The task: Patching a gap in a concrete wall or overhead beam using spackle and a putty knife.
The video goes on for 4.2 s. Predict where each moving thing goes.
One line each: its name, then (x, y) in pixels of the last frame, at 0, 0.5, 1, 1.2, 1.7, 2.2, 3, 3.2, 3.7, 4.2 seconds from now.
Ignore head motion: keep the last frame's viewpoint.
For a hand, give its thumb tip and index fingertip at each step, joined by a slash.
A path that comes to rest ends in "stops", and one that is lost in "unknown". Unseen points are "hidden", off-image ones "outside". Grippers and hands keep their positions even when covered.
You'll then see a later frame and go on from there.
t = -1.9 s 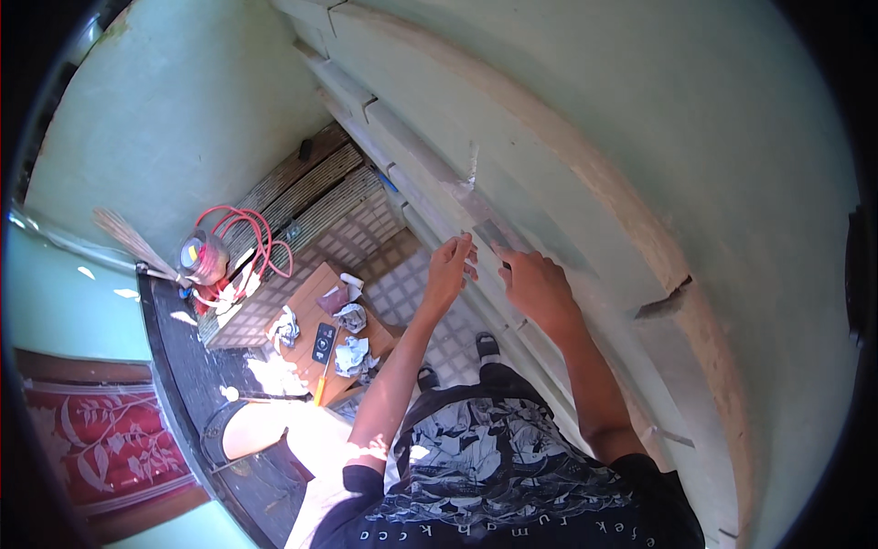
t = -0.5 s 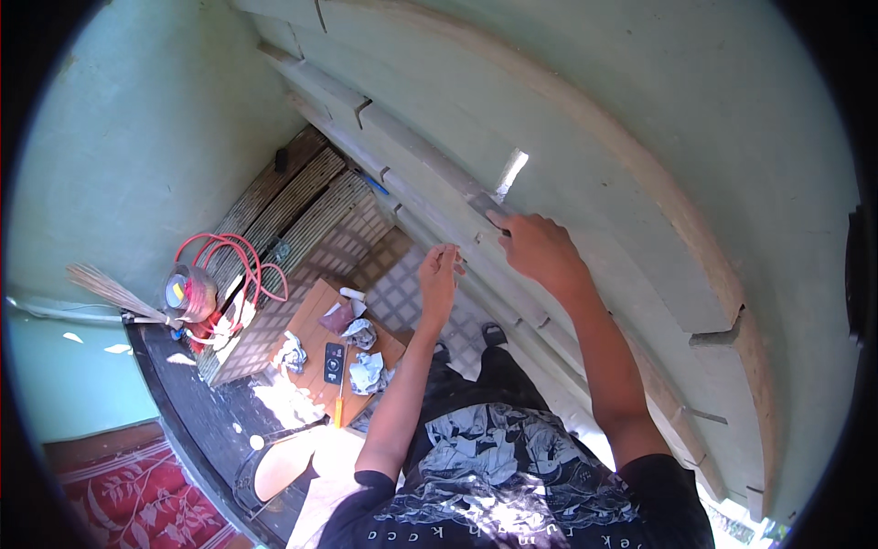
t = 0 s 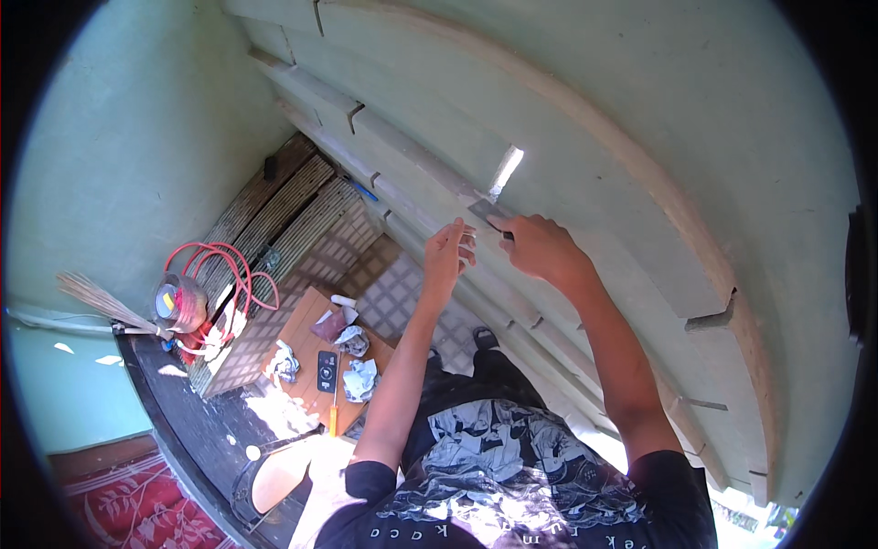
putty knife with black and yellow handle: (497, 224) (497, 231) (494, 232) (496, 234) (481, 222) (496, 239) (506, 249) (512, 246) (496, 242) (500, 237)
left hand: (461, 223)/(473, 234) (476, 213)/(472, 235) (471, 211)/(470, 230) (471, 212)/(473, 232) (457, 205)/(460, 226) (468, 213)/(470, 235) (461, 216)/(468, 243) (452, 222)/(463, 244) (469, 221)/(468, 236) (464, 214)/(464, 232)
right hand: (508, 244)/(496, 222) (509, 253)/(498, 228) (502, 250)/(491, 224) (505, 253)/(492, 229) (493, 249)/(481, 222) (523, 264)/(491, 227) (522, 273)/(508, 235) (519, 264)/(506, 243) (507, 278)/(495, 238) (521, 265)/(490, 229)

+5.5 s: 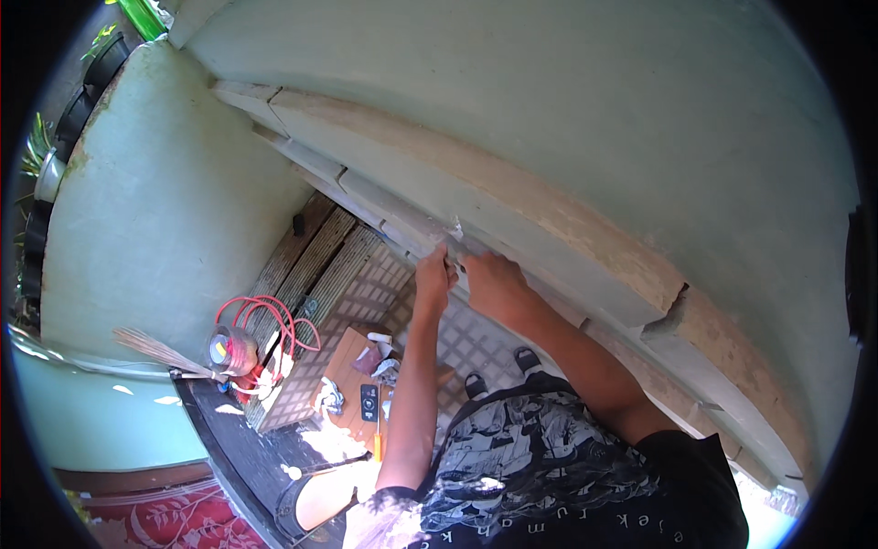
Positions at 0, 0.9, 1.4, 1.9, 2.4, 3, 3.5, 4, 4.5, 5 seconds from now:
putty knife with black and yellow handle: (462, 265) (471, 258) (448, 244) (454, 248) (451, 246) (457, 250) (461, 261) (461, 261) (460, 257) (476, 271)
left hand: (441, 244)/(445, 263) (439, 242)/(444, 263) (433, 234)/(435, 255) (440, 237)/(445, 258) (433, 234)/(442, 255) (446, 239)/(449, 256) (461, 261)/(454, 256) (450, 248)/(447, 257) (439, 238)/(446, 256) (438, 251)/(450, 277)
right hand: (480, 287)/(469, 268) (475, 285)/(465, 259) (461, 263)/(461, 265) (466, 270)/(468, 269) (464, 266)/(462, 263) (467, 266)/(461, 255) (472, 277)/(466, 261) (466, 279)/(460, 260) (470, 279)/(462, 256) (479, 285)/(479, 263)

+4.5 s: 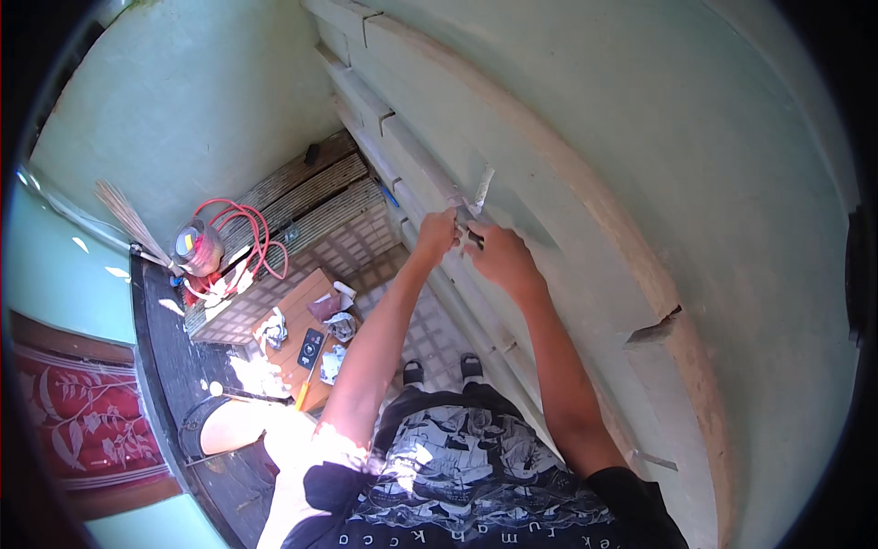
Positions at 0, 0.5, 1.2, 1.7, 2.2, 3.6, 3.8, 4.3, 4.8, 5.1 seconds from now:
putty knife with black and yellow handle: (471, 232) (481, 250) (466, 225) (469, 229) (469, 228) (477, 225) (475, 227) (470, 216) (464, 221) (467, 223)
left hand: (453, 211)/(452, 230) (448, 220)/(450, 249) (446, 229)/(450, 251) (445, 243)/(448, 261) (438, 247)/(442, 264) (451, 239)/(459, 256) (453, 240)/(462, 256) (452, 254)/(459, 268) stops
right hand: (472, 255)/(472, 232) (478, 263)/(485, 244) (468, 244)/(477, 239) (473, 241)/(482, 238) (473, 236)/(481, 230) (481, 232)/(490, 225) (479, 235)/(485, 228) (474, 230)/(481, 228) (472, 233)/(476, 228) (473, 238)/(476, 226)

